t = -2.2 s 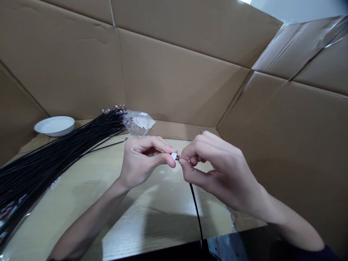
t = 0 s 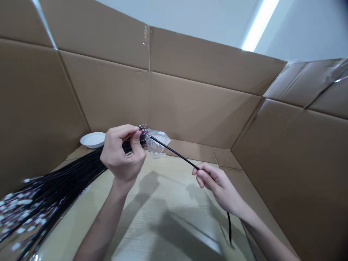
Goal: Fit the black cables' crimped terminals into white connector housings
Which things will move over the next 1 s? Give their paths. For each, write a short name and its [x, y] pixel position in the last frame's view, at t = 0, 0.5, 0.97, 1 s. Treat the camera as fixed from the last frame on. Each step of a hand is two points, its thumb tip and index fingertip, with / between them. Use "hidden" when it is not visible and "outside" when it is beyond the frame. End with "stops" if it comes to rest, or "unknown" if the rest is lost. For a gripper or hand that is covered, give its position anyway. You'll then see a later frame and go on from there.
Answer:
black cable with crimped terminals: [191, 164] [101, 133] hidden hidden
right hand: [197, 170]/[194, 180] [136, 128]/[133, 128] [91, 148]/[96, 132] [90, 145]/[98, 128]

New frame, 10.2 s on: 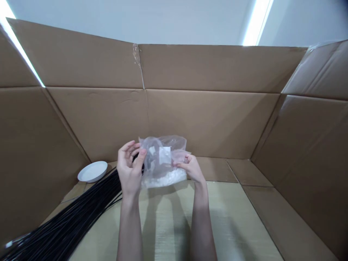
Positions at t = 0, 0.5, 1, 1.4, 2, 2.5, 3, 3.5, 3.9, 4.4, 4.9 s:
clear plastic bag of white connectors: [164, 162] [162, 149] [163, 147] [160, 145] [159, 142] [163, 137] [165, 142] [166, 143] [166, 142] [170, 141] [167, 141]
left hand: [145, 149]/[134, 143] [161, 163]/[156, 162] [163, 176]/[158, 161] [162, 171]/[155, 166] [163, 164]/[157, 163] [163, 169]/[157, 155] [159, 166]/[153, 168] [153, 163]/[157, 159] [155, 162]/[159, 156] [154, 160]/[158, 155] [156, 165]/[155, 163]
right hand: [171, 165]/[173, 158] [176, 177]/[171, 156] [175, 172]/[179, 170] [173, 170]/[174, 163] [183, 163]/[175, 153] [185, 150]/[180, 145] [178, 161]/[176, 160] [180, 163]/[175, 162] [181, 159]/[177, 163] [176, 162]/[182, 161] [176, 167]/[178, 153]

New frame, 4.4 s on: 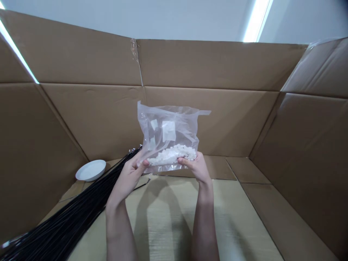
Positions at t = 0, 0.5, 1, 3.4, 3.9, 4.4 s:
clear plastic bag of white connectors: [169, 138] [166, 139] [176, 143] [138, 163] [127, 174] [137, 170]
left hand: [153, 158]/[157, 153] [155, 163]/[154, 161] [153, 161]/[151, 163] [147, 178]/[148, 170] [159, 166]/[153, 165] [154, 157]/[156, 159]
right hand: [176, 160]/[181, 159] [175, 165]/[177, 151] [179, 176]/[174, 157] [159, 168]/[160, 157] [152, 172]/[154, 161] [158, 170]/[160, 160]

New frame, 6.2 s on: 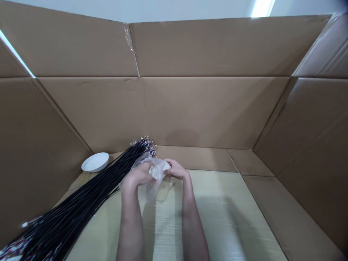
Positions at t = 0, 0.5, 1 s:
clear plastic bag of white connectors: [152, 173] [154, 175] [155, 179]
right hand: [161, 159]/[162, 158] [160, 165]/[159, 165] [162, 169]/[160, 170]

